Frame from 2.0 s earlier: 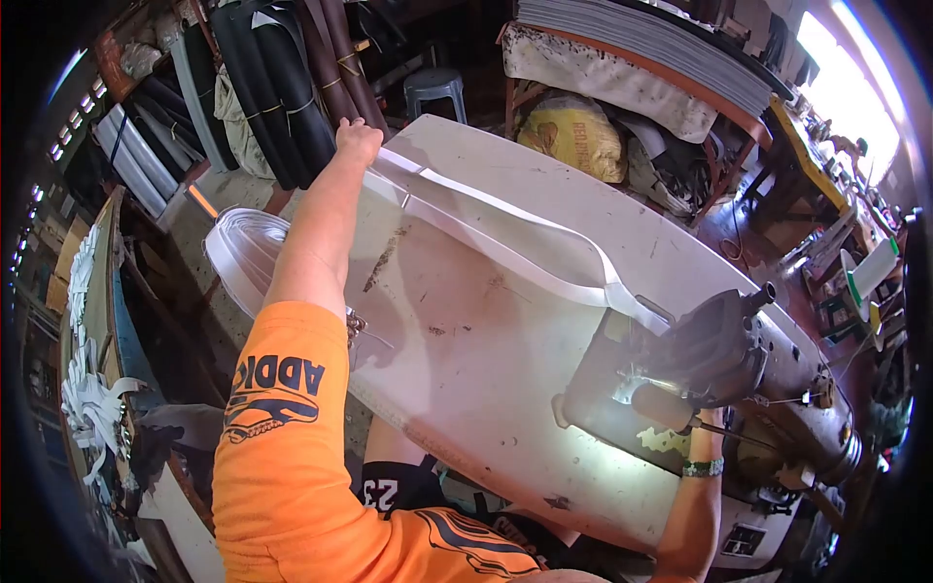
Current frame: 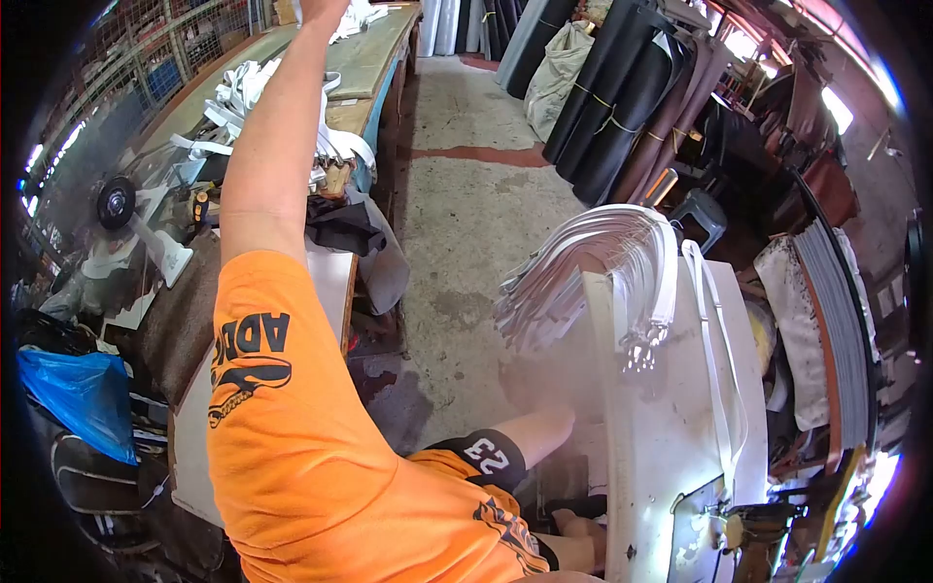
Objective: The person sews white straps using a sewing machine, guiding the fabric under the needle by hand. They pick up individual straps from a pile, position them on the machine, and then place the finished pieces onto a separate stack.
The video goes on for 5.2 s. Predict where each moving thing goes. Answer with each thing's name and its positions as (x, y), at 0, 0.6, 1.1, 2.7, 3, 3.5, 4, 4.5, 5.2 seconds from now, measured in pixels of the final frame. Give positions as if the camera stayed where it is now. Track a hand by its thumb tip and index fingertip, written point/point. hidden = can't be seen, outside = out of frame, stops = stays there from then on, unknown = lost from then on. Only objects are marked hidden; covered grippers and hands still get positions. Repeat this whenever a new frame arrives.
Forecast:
white Y-shaped suspender strap: hidden (505, 359) (598, 472) hidden hidden (694, 486) (690, 448) stops

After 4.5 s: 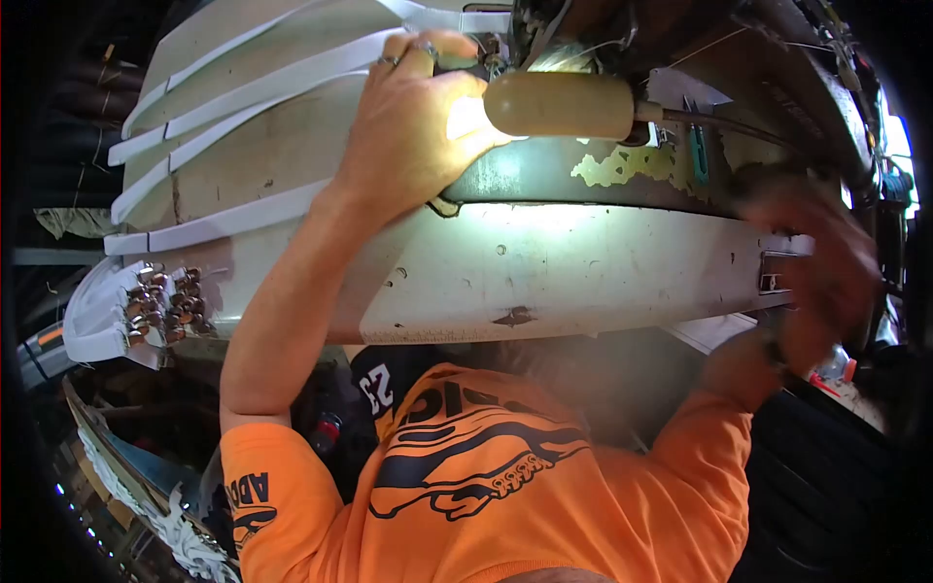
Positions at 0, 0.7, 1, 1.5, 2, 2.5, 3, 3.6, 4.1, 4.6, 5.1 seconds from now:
white Y-shaped suspender strap: (299, 204) (290, 201) (293, 198) (294, 196) (293, 196) (284, 206) (269, 203) (268, 199) (269, 192) stops
left hand: (502, 130)/(484, 80) (502, 131)/(490, 64) (509, 130)/(493, 85) (500, 134)/(484, 66) (497, 131)/(484, 83) (491, 133)/(469, 73) (466, 128)/(461, 97) (463, 125)/(460, 95) (462, 118)/(462, 88) (454, 115)/(456, 85) (466, 117)/(464, 89)
right hand: (786, 218)/(773, 167) (867, 133)/(853, 136) (873, 149)/(858, 151) (879, 153)/(863, 154) (882, 155)/(863, 152) (883, 193)/(891, 189) (520, 137)/(539, 100) (533, 139)/(540, 101) (549, 135)/(556, 101) (571, 133)/(572, 93) unknown

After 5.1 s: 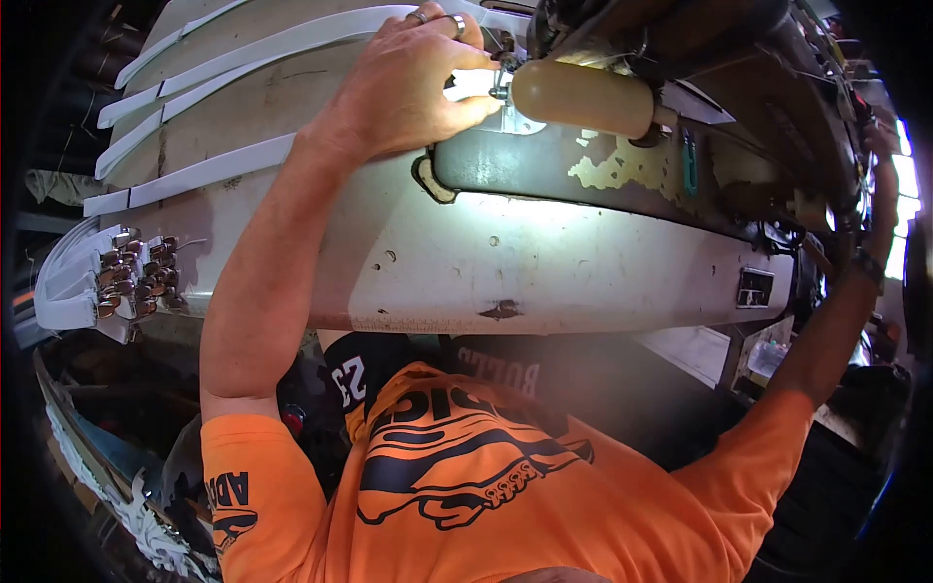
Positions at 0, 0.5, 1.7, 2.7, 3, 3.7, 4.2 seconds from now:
white Y-shaped suspender strap: (268, 154) (272, 152) (384, 140) (192, 191) stops
left hand: (482, 105)/(483, 77) (479, 100)/(482, 70) (459, 64)/(482, 39) (456, 10)/outside (452, 10)/outside outside outside
right hand: (877, 175)/(874, 155) (866, 177)/(856, 173) (847, 241)/(852, 234) (659, 101)/(664, 84) (622, 82)/(626, 63) (611, 79)/(616, 61) (616, 90)/(622, 72)

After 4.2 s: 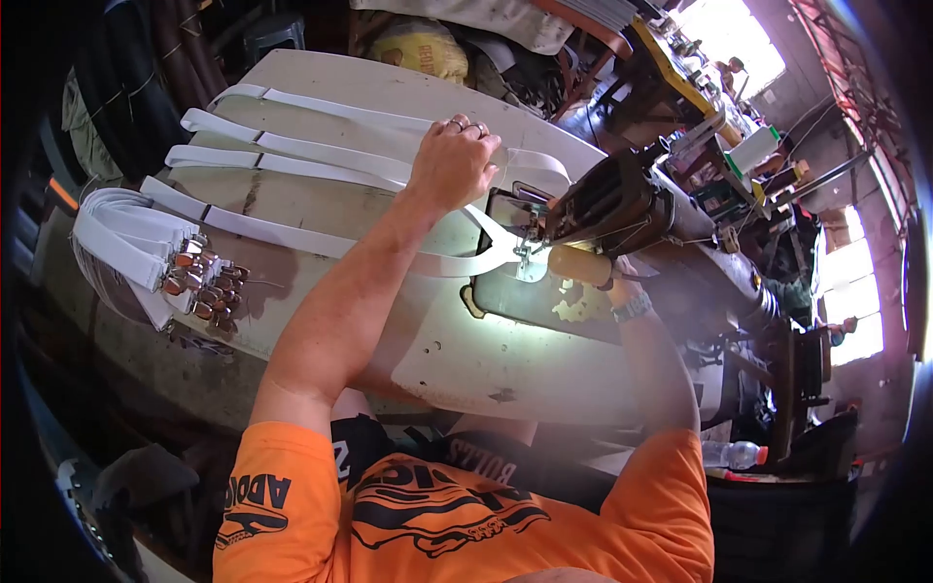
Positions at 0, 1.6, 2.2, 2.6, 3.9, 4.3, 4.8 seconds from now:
white Y-shaped suspender strap: (372, 163) hidden (96, 183) (102, 203) (127, 186) (120, 220) hidden
left hand: (491, 169)/(495, 143) outside (77, 267)/(73, 251) (81, 280)/(76, 273) (106, 175)/(102, 176) (94, 213)/(92, 207) (282, 376)/(285, 367)

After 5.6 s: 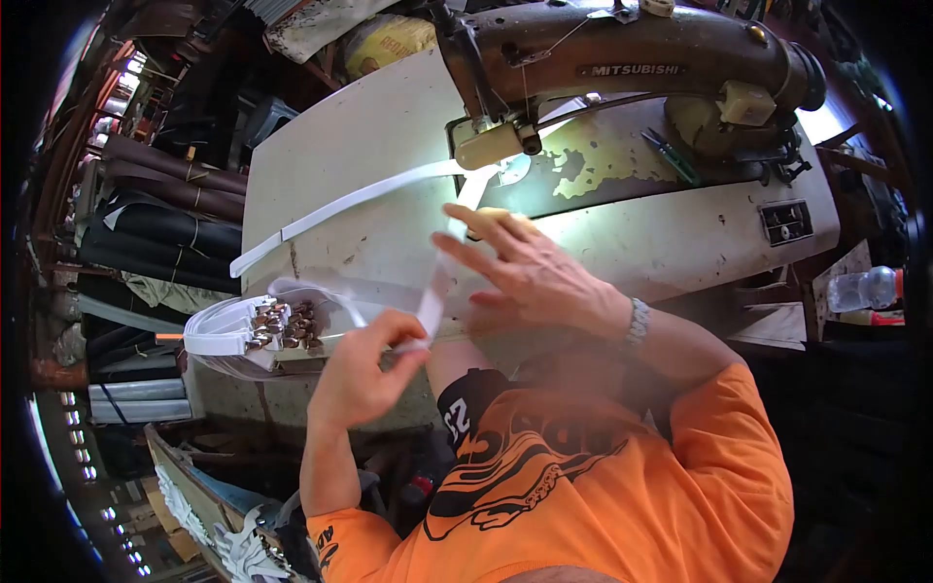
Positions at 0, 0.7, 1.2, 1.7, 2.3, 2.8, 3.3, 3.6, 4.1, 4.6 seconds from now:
white Y-shaped suspender strap: (442, 274) (503, 226) (523, 218) (519, 211) (518, 213) (518, 213) (520, 213) (520, 212) (518, 208) (515, 200)
left hand: (427, 357)/(415, 335) (474, 188)/(473, 167) (491, 203)/(489, 187) (487, 198)/(484, 193) (486, 196)/(482, 189) (484, 194)/(479, 188) (484, 191)/(480, 187) (483, 188)/(479, 185) (483, 184)/(477, 168) (477, 184)/(474, 179)
right hand: (474, 288)/(446, 240) (560, 387)/(540, 353) (584, 229)/(562, 234) (544, 187)/(524, 174) (548, 186)/(521, 176) (549, 186)/(521, 176) (550, 185)/(520, 174) (550, 186)/(522, 177) (553, 189)/(526, 181) (543, 192)/(522, 182)

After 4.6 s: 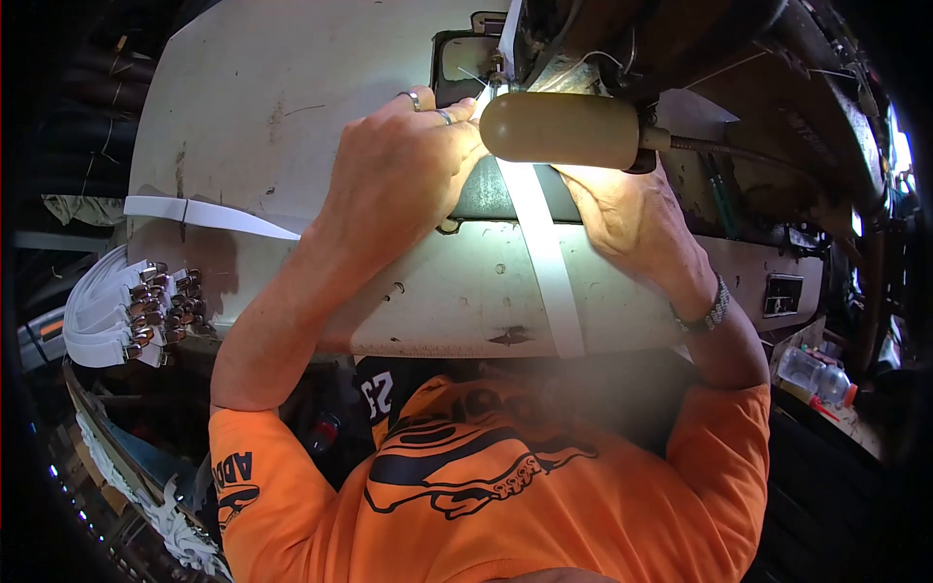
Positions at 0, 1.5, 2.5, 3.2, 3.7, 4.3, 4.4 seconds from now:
white Y-shaped suspender strap: (525, 189) (493, 131) (493, 136) (492, 143) stops
left hand: (471, 146)/(468, 136) (467, 129)/(486, 71) (477, 132)/(490, 66) (476, 138)/(478, 61) stops

